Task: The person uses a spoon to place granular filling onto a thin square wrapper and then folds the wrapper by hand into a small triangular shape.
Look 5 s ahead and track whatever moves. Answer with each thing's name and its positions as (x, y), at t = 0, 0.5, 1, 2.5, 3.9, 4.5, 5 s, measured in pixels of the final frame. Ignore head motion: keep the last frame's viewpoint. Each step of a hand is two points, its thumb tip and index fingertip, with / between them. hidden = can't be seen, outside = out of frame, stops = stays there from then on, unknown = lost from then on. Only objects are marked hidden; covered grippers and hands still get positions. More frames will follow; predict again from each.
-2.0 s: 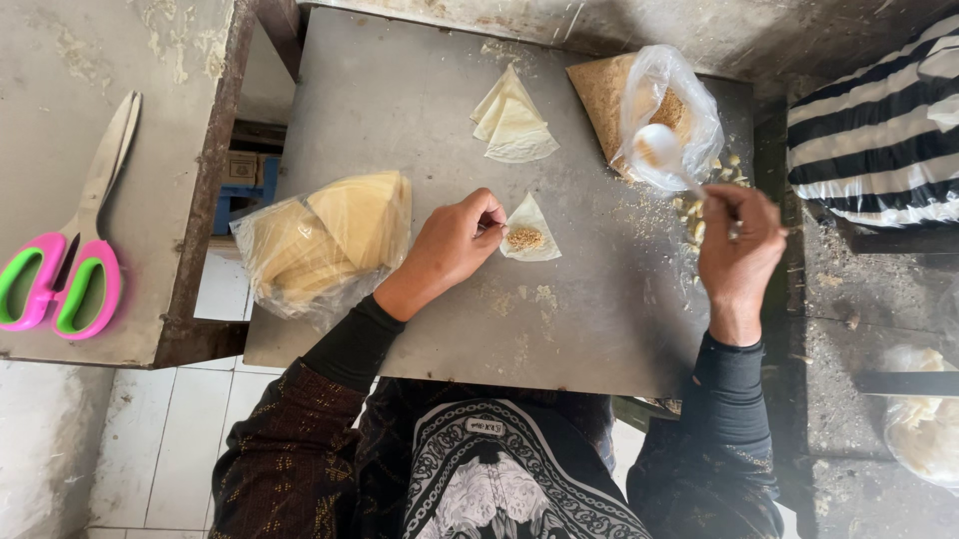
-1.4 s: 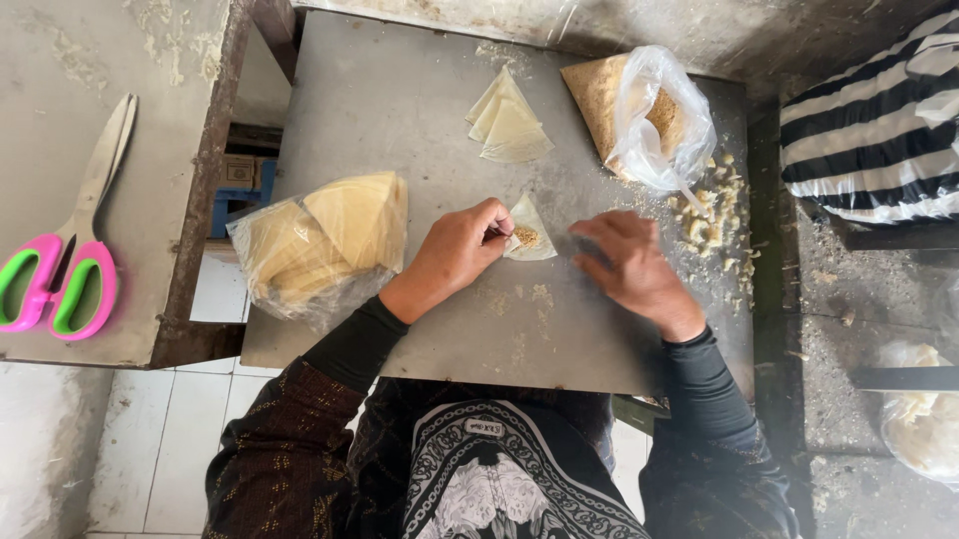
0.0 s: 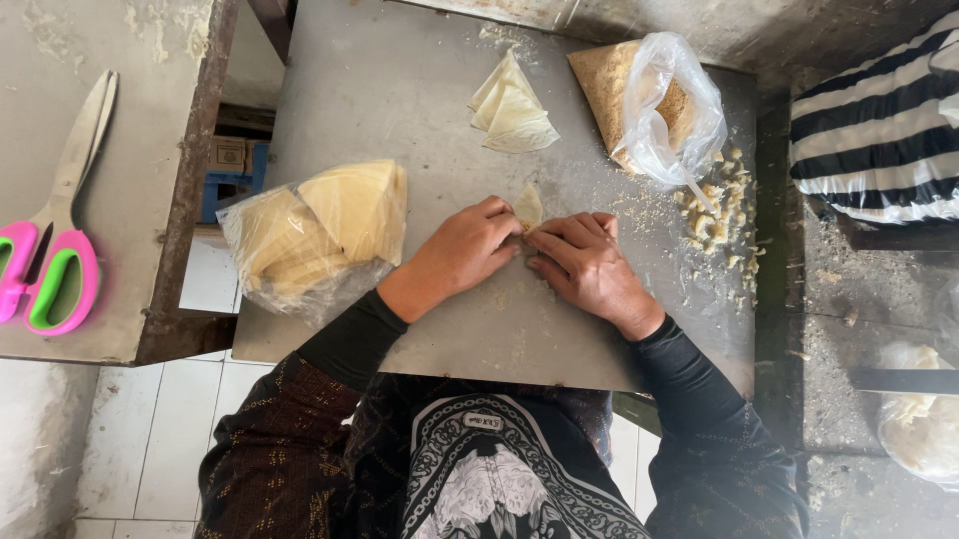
thin triangular pastry wrapper: (526, 219) (528, 221) (527, 239) (523, 226) (524, 195) (523, 184) (755, 190)
left hand: (515, 251)/(515, 233) (520, 244)/(512, 237) (517, 245)/(514, 236) (516, 224)/(511, 219) (512, 202)/(517, 184) (511, 186)/(511, 178) (497, 146)/(482, 137)
right hand: (535, 266)/(531, 239) (535, 265)/(532, 238) (543, 247)/(539, 236) (528, 239)/(533, 221) (550, 216)/(537, 181) (531, 195)/(532, 175) (745, 155)/(753, 150)

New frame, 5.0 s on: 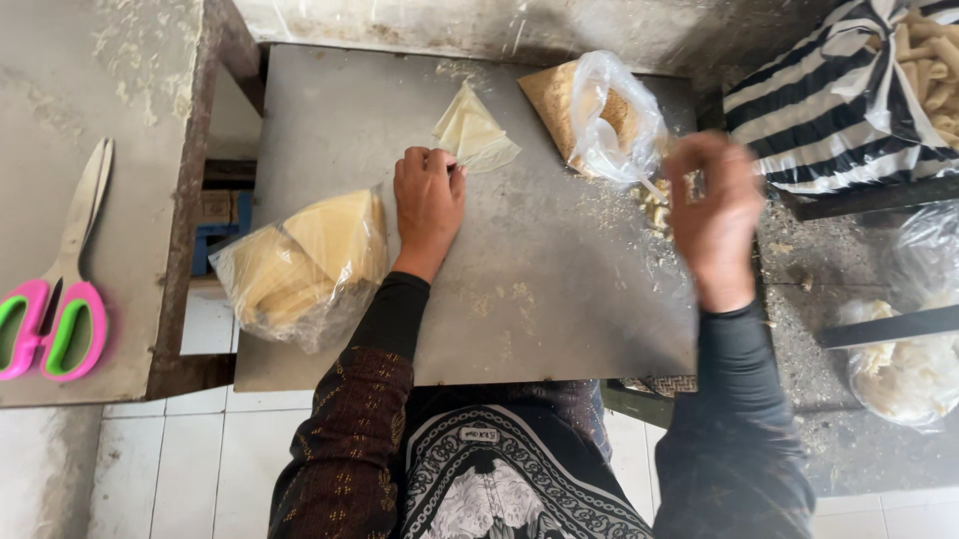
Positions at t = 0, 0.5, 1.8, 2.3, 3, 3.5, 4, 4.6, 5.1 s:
white plastic spoon: (640, 177) (640, 177) (640, 177) (637, 159) (622, 151) (638, 172) (632, 163) (654, 148) (655, 156)
thin triangular pastry wrapper: (481, 144) (480, 145) (497, 214) (515, 226) (515, 228) (517, 231) stops
left hand: (464, 170)/(450, 164) (463, 167)/(450, 162) (484, 185)/(480, 194) (493, 227)/(480, 207) (489, 232)/(478, 217) stops
right hand: (682, 154)/(687, 148) (814, 67)/(833, 49) (508, 239)/(499, 223) (641, 157)/(635, 152) (628, 157)/(625, 150) (637, 182)/(648, 170) (645, 170)/(643, 162) (674, 167)/(674, 157) (683, 177)/(684, 168)

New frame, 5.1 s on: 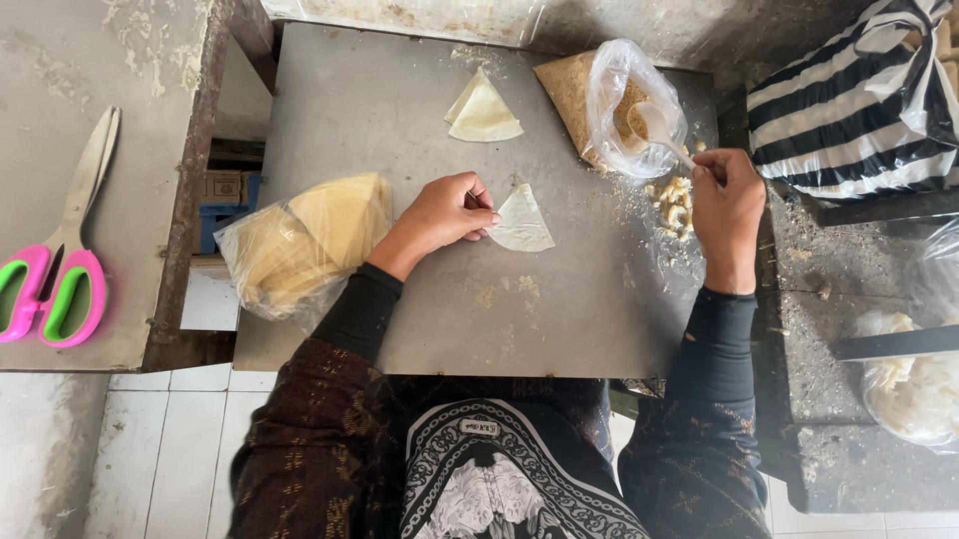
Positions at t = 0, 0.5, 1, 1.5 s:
white plastic spoon: (671, 145) (562, 220) (551, 225) (672, 148)
right hand: (700, 168)/(701, 159) (601, 232)/(597, 224) (592, 238)/(588, 230) (704, 184)/(695, 179)

